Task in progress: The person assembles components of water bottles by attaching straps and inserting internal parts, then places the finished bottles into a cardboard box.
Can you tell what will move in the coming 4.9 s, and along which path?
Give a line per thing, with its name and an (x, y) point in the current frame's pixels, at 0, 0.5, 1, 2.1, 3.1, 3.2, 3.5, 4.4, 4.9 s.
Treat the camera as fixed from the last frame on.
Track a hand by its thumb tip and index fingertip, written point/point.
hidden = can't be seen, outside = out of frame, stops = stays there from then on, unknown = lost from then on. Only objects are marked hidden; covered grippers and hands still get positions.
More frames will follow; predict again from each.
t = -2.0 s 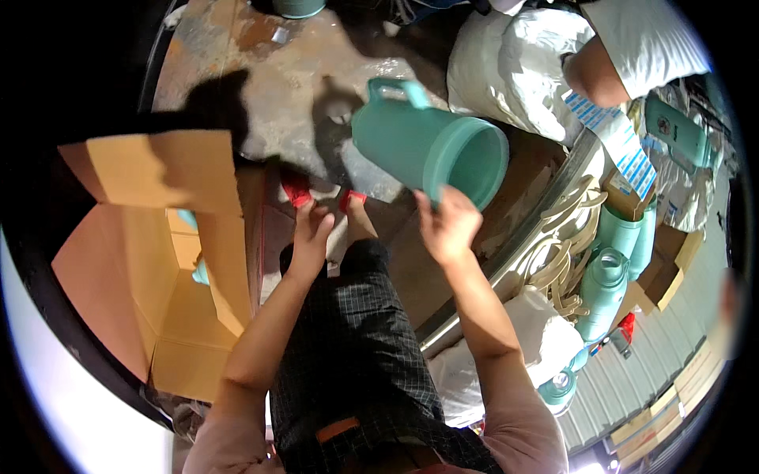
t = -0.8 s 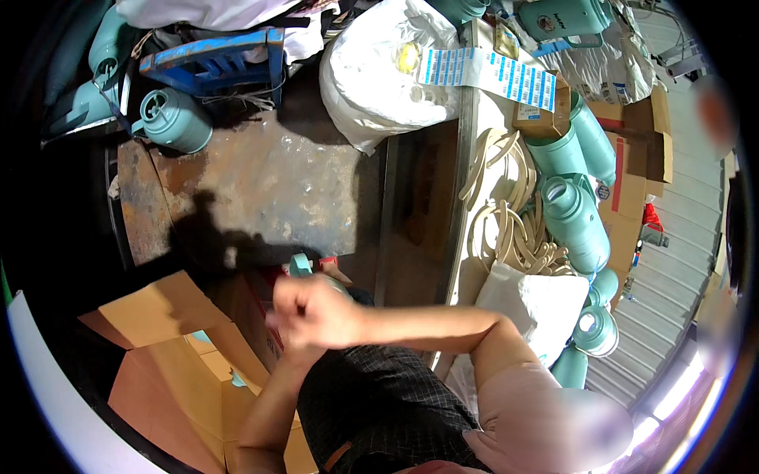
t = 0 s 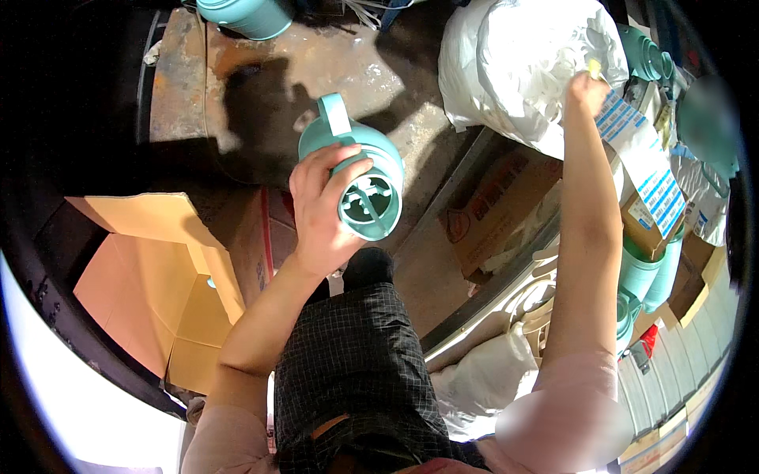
teal thermos shell with handle: (353, 168) (276, 386) (241, 433) (159, 405) (287, 421) (293, 412) (290, 394) (225, 448) (205, 463)
yellow-handled trimming knife: (593, 70) (422, 439) outside outside hidden hidden hidden hidden hidden
translucent white sealing ring: hidden hidden hidden hidden hidden hidden hidden (218, 440) (199, 454)
left hand: (380, 207)/(369, 164) (367, 414)/(375, 391) (318, 454)/(327, 451) (196, 430)/(172, 421) (290, 411)/(254, 338) (310, 400)/(278, 329) (365, 378)/(343, 313) (241, 450)/(214, 428) (207, 460)/(192, 445)
right hand: (580, 67)/(597, 87) (431, 415)/(443, 395) (347, 454)/(364, 443) (187, 455)/outside (509, 81)/(514, 88) (501, 88)/(508, 91) (520, 87)/(528, 93) (221, 450)/(213, 444) (228, 471)/(194, 457)

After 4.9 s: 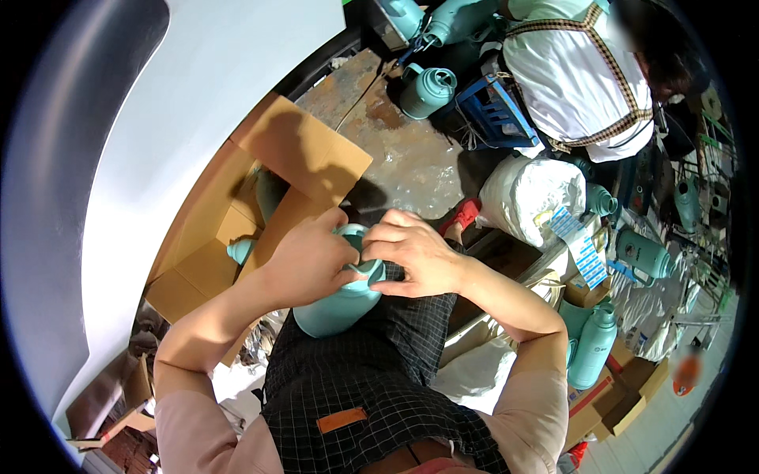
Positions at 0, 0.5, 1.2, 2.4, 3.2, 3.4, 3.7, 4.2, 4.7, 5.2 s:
teal thermos shell with handle: (339, 290) (332, 287) (307, 273) (271, 257) (272, 274) (218, 264) (226, 226) (221, 236) stops
teal thermos shell with handle: (427, 92) (427, 92) (427, 92) (427, 92) (427, 92) (427, 92) (428, 91) (433, 173) (431, 271) (450, 241)
translucent white sealing ring: (363, 268) (379, 266) (335, 237) (344, 205) hidden hidden hidden hidden hidden hidden
left hand: (355, 282)/(347, 267) (363, 277)/(368, 253) (324, 219)/(330, 210) (334, 201)/(350, 198) (269, 205)/(283, 195) (212, 237)/(219, 223) (299, 240)/(299, 209) (444, 193)/(457, 157) (447, 240)/(455, 187) (460, 228)/(457, 190)
right hand: (379, 290)/(374, 259) (370, 288)/(385, 264) (330, 258)/(350, 241) (326, 242)/(348, 217) (378, 177)/(391, 161) (422, 118)/(440, 100) (436, 96)/(441, 75) (447, 195)/(463, 174) (426, 258)/(450, 209) (519, 213)/(512, 215)

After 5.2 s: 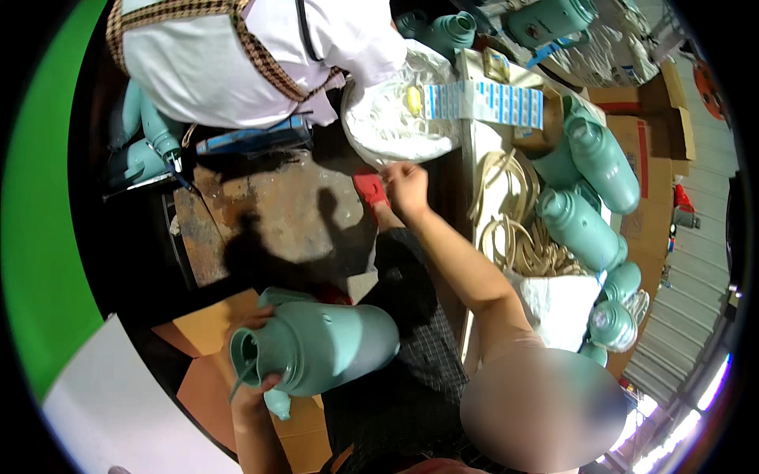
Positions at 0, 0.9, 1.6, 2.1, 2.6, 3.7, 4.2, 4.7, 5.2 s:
teal thermos shell with handle: (318, 348) (312, 406) (299, 430) (286, 416) (274, 429) (274, 439) (290, 444) (280, 442) (275, 451)
yellow-handled trimming knife: (414, 100) (368, 389) (359, 441) (354, 469) outside outside outside outside outside
left hand: (285, 380)/(268, 322) (362, 409)/(348, 383) (346, 425)/(341, 414) (320, 434)/(307, 431) (304, 449)/(292, 443) (307, 457)/(292, 453) (313, 460)/(301, 453) (313, 457)/(293, 457) (311, 464)/(289, 467)
right hand: (388, 164)/(385, 174) (387, 372)/(388, 362) (374, 412)/(370, 403) (342, 446)/(368, 453) (321, 457)/(340, 469) (324, 469)/outside (326, 468)/outside (332, 472)/(355, 471) outside

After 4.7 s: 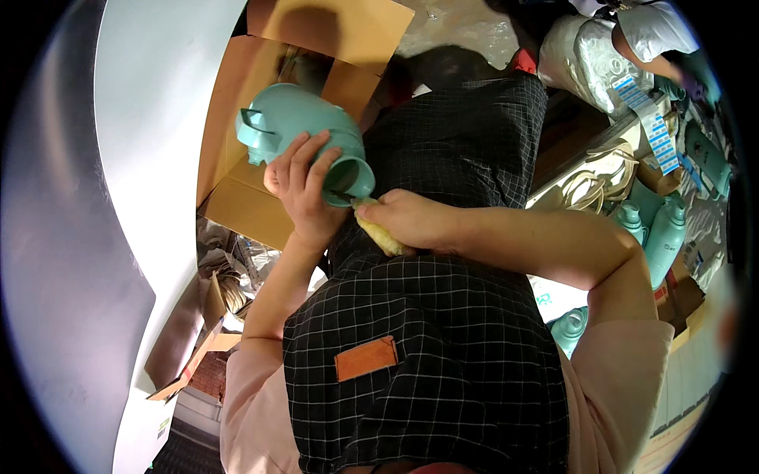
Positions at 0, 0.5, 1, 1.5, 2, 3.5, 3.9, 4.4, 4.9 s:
teal thermos shell with handle: (308, 137) (293, 141) (422, 71) (519, 89) (524, 102) (448, 113) (461, 123) (436, 109) (437, 111)
yellow-handled trimming knife: (377, 231) (373, 226) (563, 99) (589, 79) (607, 65) stops
translucent white sealing ring: hidden hidden hidden hidden (545, 38) (444, 40) (456, 49) (437, 39) (441, 52)
left hand: (347, 174)/(338, 150) (343, 179)/(323, 157) (424, 100)/(415, 46) (518, 87)/(517, 55) (522, 79)/(532, 34) (423, 72)/(427, 53) (449, 54)/(462, 42) (427, 35)/(435, 27) (430, 54)/(436, 43)
right hand: (355, 209)/(366, 233) (352, 197)/(359, 236) (564, 90)/(554, 92) (587, 54)/(591, 59) (560, 44)/(553, 46) (451, 95)/(456, 55) (443, 83)/(454, 62) (429, 74)/(446, 63) (436, 88)/(455, 72)

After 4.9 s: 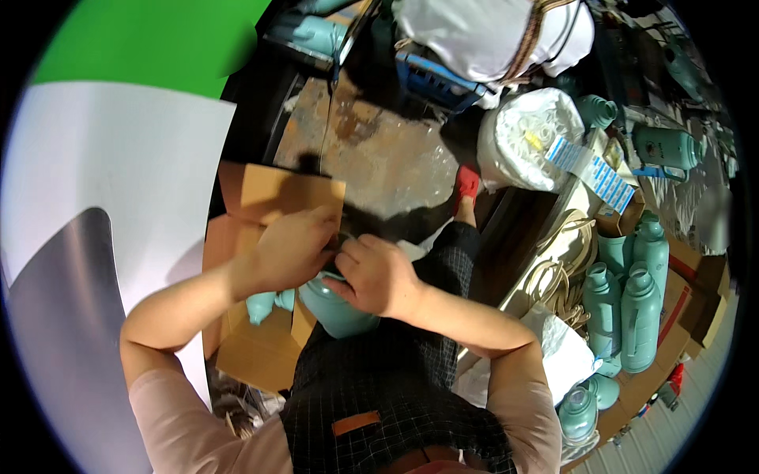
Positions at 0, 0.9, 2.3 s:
teal thermos shell with handle: (339, 302) (361, 296) (340, 312)
translucent white sealing ring: (334, 254) (370, 248) (326, 265)
left hand: (328, 257)/(331, 245) (378, 282)/(373, 231) (332, 290)/(323, 275)
right hand: (334, 286)/(346, 268) (388, 279)/(400, 263) (340, 305)/(345, 276)

